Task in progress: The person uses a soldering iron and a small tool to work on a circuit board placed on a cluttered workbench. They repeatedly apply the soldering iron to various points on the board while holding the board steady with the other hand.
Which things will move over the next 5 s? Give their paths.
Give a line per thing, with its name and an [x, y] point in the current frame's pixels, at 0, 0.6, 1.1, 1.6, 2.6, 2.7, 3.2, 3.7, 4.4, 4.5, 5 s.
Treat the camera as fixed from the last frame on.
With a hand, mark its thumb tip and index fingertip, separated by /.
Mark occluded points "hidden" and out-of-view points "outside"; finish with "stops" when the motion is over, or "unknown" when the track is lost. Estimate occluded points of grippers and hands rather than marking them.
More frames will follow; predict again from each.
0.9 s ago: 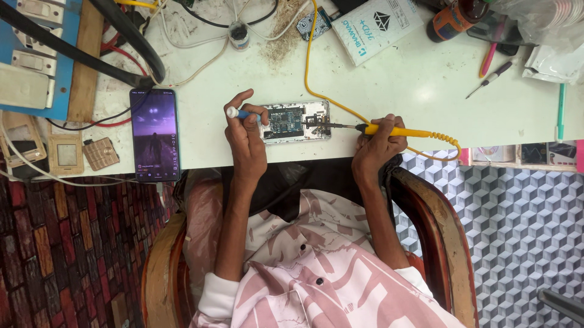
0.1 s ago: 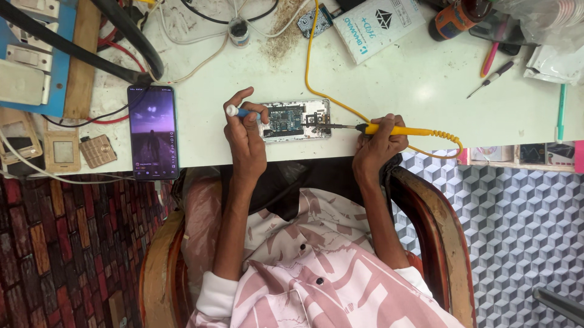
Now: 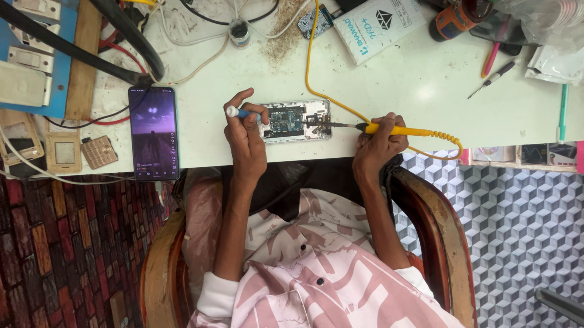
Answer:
small blue screwdriver: [246, 114] [245, 114] [241, 120] [245, 116] [245, 116] [245, 116] [245, 116] [245, 116] [245, 116] [245, 116] [230, 109]
left hand: [247, 110]/[252, 92] [248, 109]/[251, 93] [239, 145]/[260, 128] [237, 145]/[251, 119] [292, 166]/[283, 155] [319, 216]/[323, 208] [374, 305]/[376, 284] [371, 290]/[373, 272] [251, 141]/[233, 128] [251, 138]/[238, 129] [230, 128]/[220, 118]
right hand: [394, 113]/[376, 127] [389, 117]/[373, 128] [385, 112]/[369, 124] [383, 112]/[366, 122] [386, 109]/[367, 121] [385, 109]/[367, 121] [381, 112]/[365, 122] [391, 115]/[375, 125] [393, 107]/[381, 120] [390, 107]/[379, 120] [391, 108]/[379, 110]

